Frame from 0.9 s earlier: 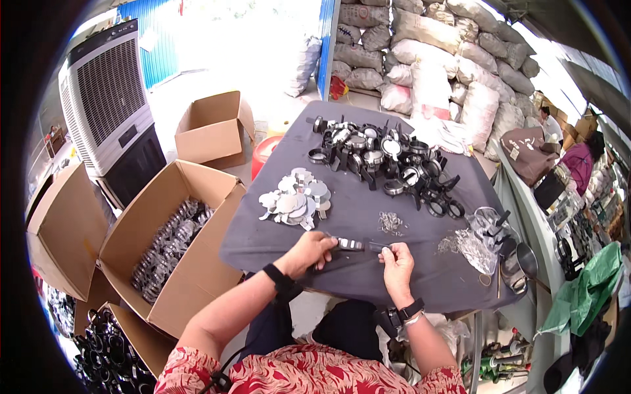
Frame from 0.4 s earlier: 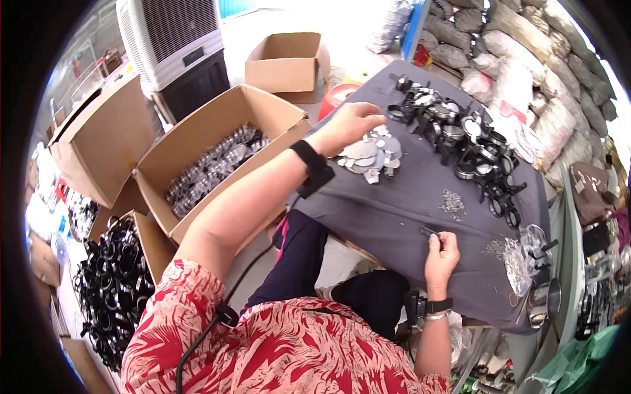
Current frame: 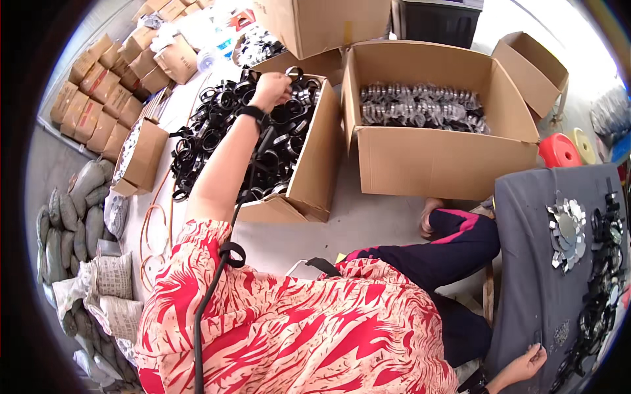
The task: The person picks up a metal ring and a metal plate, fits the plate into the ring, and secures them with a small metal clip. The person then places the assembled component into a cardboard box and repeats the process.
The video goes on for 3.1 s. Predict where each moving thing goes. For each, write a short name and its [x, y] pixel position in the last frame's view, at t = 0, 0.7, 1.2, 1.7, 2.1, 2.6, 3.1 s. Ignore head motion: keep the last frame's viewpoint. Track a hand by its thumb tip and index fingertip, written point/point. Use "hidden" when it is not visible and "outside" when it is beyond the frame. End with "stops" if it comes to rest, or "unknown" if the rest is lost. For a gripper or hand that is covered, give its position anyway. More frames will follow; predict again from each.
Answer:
black and silver ring with handle: hidden hidden hidden [487, 145] [547, 267] [549, 296] [548, 298]
left hand: [298, 80]/[300, 82] [284, 146]/[282, 145] [260, 116]/[260, 114] [480, 136]/[480, 141] [547, 254]/[549, 261] [541, 299]/[555, 282] [537, 307]/[553, 287]
right hand: [540, 347]/[539, 348] [533, 355]/[538, 351] [534, 351]/[541, 352] [540, 262]/[537, 253] [537, 310]/[525, 306] [526, 304]/[530, 302] [554, 356]/[556, 354]

